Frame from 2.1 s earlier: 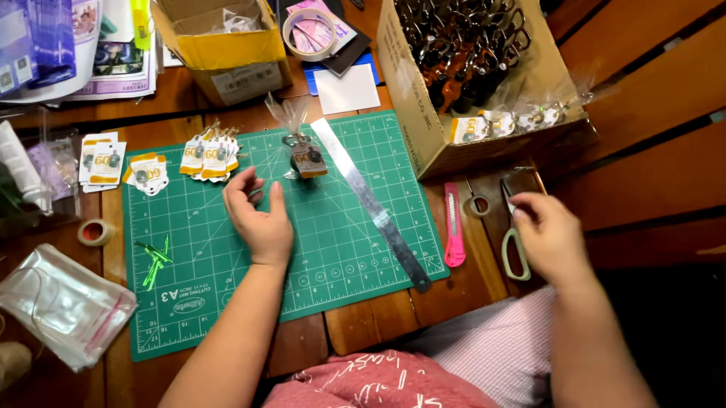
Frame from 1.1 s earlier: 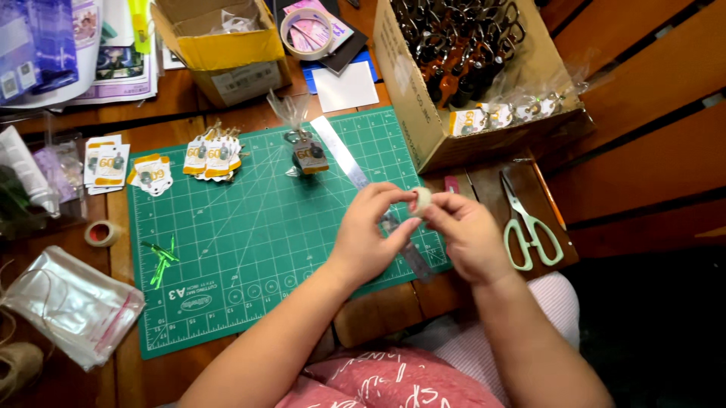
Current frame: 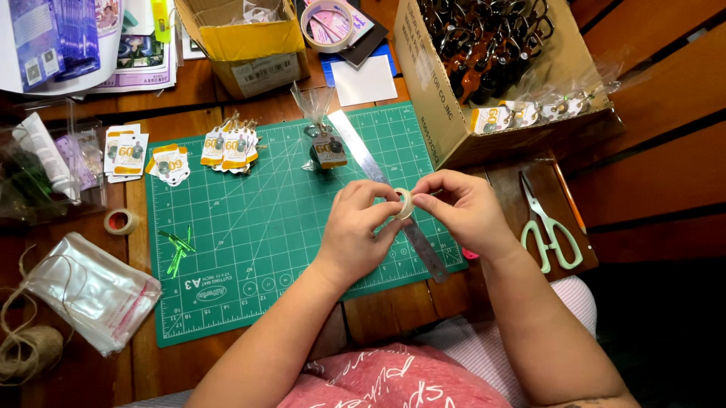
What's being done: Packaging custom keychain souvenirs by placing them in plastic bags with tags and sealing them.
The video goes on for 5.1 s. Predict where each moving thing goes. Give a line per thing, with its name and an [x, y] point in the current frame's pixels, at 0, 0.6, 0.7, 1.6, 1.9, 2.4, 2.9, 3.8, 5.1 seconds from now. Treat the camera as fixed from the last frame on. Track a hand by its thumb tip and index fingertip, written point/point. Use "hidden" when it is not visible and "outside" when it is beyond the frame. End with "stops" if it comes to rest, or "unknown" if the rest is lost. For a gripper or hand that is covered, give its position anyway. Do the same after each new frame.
small clear tape roll: [403, 204] [399, 203] [395, 202] [385, 205] [382, 202] [382, 189] [367, 184] [368, 193] [375, 195]
left hand: [405, 216]/[401, 212] [400, 207]/[400, 187] [390, 202]/[387, 182] [377, 202]/[383, 198] [372, 202]/[383, 195] [382, 200]/[382, 191] [383, 188]/[373, 197] [379, 189]/[369, 166] [386, 196]/[381, 174]
right hand: [413, 198]/[415, 191] [412, 198]/[415, 188] [410, 198]/[410, 192] [394, 191]/[384, 184] [390, 183]/[378, 180] [385, 168]/[378, 169] [379, 153]/[380, 158] [427, 164]/[421, 115] [535, 261]/[525, 215]

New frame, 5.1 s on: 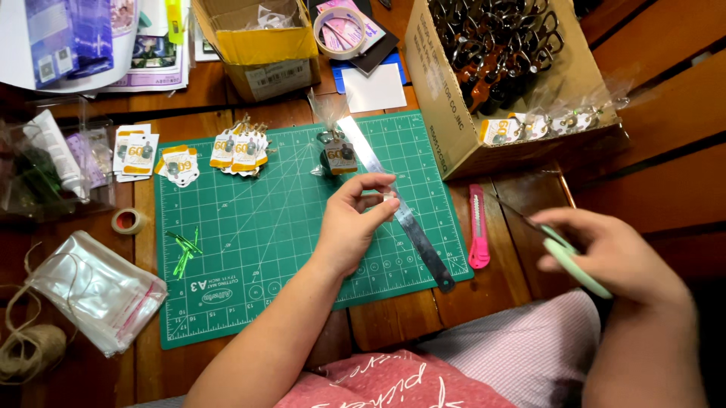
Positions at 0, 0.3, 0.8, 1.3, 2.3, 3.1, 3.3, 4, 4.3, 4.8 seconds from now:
small clear tape roll: [387, 202] [385, 202] [390, 209] [390, 208] hidden [371, 217] stops
scissors with mint green handles: [552, 244] [488, 213] [465, 209] [463, 209] [539, 239] stops
bagged keychain souvenir with tag: [337, 151] [337, 151] [337, 151] [337, 151] [337, 151] [337, 151] [337, 151] [337, 151] [335, 153] [304, 148]
left hand: [397, 203]/[393, 181] [395, 202]/[391, 182] [401, 208]/[400, 185] [402, 210]/[399, 183] [385, 215]/[396, 188] [405, 229]/[408, 196] [396, 234]/[401, 204] [337, 202]/[331, 179] [341, 182]/[323, 137] [349, 175]/[330, 140]
right hand: [543, 271]/[533, 225] [480, 241]/[472, 194] [467, 244]/[447, 195] [459, 239]/[443, 192] [539, 254]/[545, 226] [459, 212]/[461, 193] [402, 204]/[403, 191] [407, 203]/[406, 204] [425, 190]/[423, 166] [374, 162]/[403, 106]

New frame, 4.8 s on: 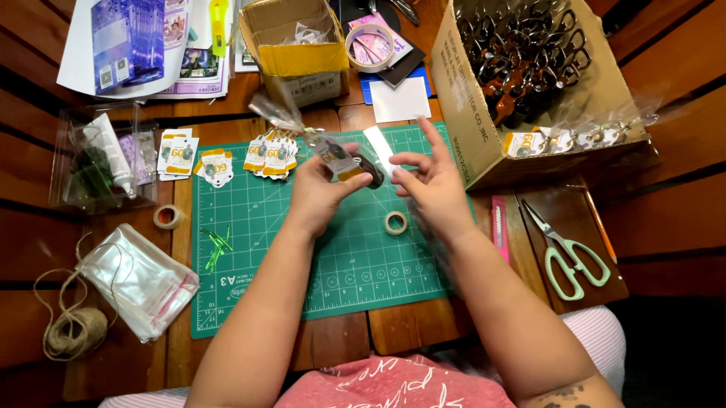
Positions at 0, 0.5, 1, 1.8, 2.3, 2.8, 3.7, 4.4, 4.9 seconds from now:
bagged keychain souvenir with tag: [335, 155] [322, 158] [321, 159] [318, 161] [316, 160] [327, 159] [349, 154] [373, 174] [370, 171]
left hand: [375, 182]/[357, 149] [363, 172]/[341, 138] [360, 169]/[337, 137] [360, 173]/[337, 139] [363, 174]/[337, 138] [364, 166]/[344, 134] [358, 148]/[366, 146] [382, 191]/[366, 140] [382, 190]/[370, 159]
right hand: [399, 170]/[430, 118] [379, 162]/[400, 108] [380, 156]/[396, 124] [380, 161]/[397, 135] [381, 161]/[401, 133] [387, 156]/[419, 123] [365, 167]/[426, 134] [387, 185]/[425, 82] [381, 186]/[421, 73]

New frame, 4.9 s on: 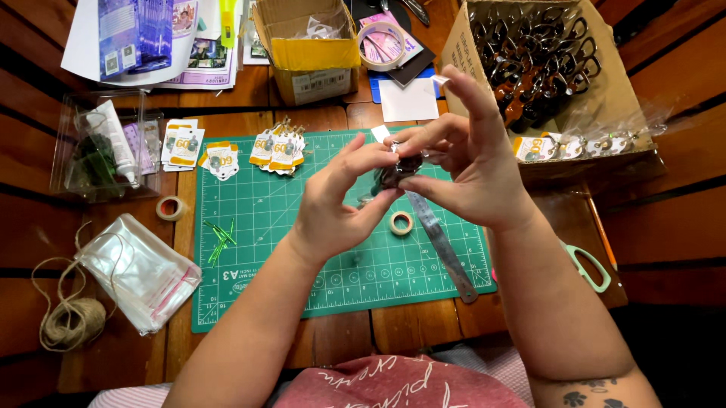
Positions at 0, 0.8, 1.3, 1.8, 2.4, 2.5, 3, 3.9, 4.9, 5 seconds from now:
bagged keychain souvenir with tag: [394, 172] [384, 166] [383, 165] [383, 162] [383, 159] [383, 159] [380, 165] [379, 168] [378, 168] [383, 175]
left hand: [400, 191]/[391, 160] [382, 178]/[397, 171] [381, 182]/[402, 172] [379, 180]/[400, 170] [380, 180]/[379, 170] [382, 180]/[383, 167] [380, 181]/[365, 176] [379, 183]/[367, 185] [372, 184]/[376, 119] [368, 185]/[389, 115]
right hand: [401, 187]/[451, 75] [412, 158]/[410, 152] [406, 158]/[413, 158] [400, 156]/[409, 157] [388, 164]/[403, 158] [384, 165]/[403, 159] [394, 155]/[406, 154] [396, 163]/[426, 150] [404, 171]/[401, 137] [387, 191]/[382, 156]

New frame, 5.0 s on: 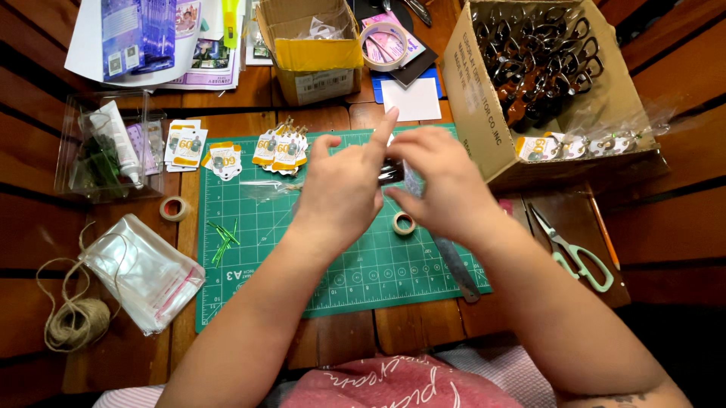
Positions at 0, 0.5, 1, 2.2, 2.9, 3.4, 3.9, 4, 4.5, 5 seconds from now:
small clear tape roll: [404, 223] hidden hidden [416, 213] [415, 211] [415, 210] [413, 217] stops
bagged keychain souvenir with tag: [385, 172] [331, 175] [381, 164] [373, 165] stops
left hand: [370, 183]/[391, 112] [375, 187]/[408, 138] [405, 279]/[420, 273] [408, 228]/[404, 227] [414, 223]/[410, 220] [421, 218]/[410, 222] [424, 216]/[404, 188] [424, 216]/[412, 188] [420, 216]/[412, 192] [418, 220]/[415, 206]
right hand: [389, 189]/[384, 153] [389, 158]/[385, 137] [357, 193]/[374, 173] [444, 226]/[441, 200] [421, 201]/[417, 193] [424, 192]/[421, 194] [426, 190]/[424, 194] [426, 189]/[423, 192] [428, 193]/[440, 170] [570, 273]/[583, 259]

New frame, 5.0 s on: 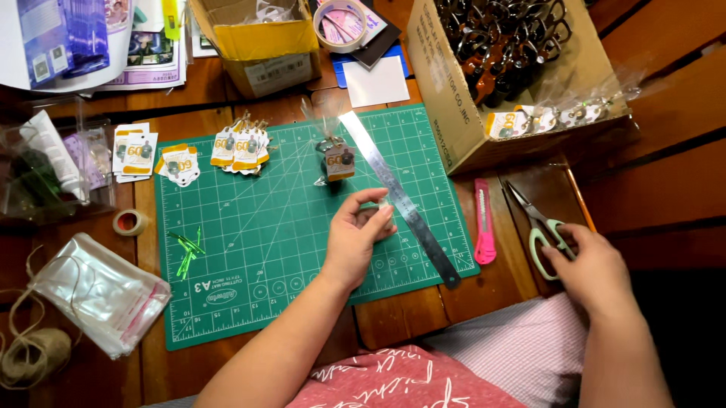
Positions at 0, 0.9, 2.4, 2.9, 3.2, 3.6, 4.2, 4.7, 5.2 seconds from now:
small clear tape roll: [382, 209] [387, 213] [392, 222] [394, 221] [395, 226] [411, 216] [435, 200] stops
scissors with mint green handles: [541, 229] [543, 252] [457, 223] [458, 222] [486, 229] [556, 239] stops
left hand: [389, 211]/[386, 195] [399, 223]/[391, 204] [406, 234]/[397, 201] [406, 231]/[398, 197] [410, 232]/[400, 188] [431, 204]/[453, 164] [457, 231]/[470, 200] [429, 239]/[446, 212] [411, 242]/[426, 212]
right hand: [549, 248]/[561, 232] [542, 291]/[535, 224] [462, 255]/[437, 215] [459, 253]/[439, 212] [489, 276]/[459, 216] [540, 254]/[551, 222] [520, 210]/[522, 191] [449, 209]/[446, 204] [433, 211]/[439, 212]

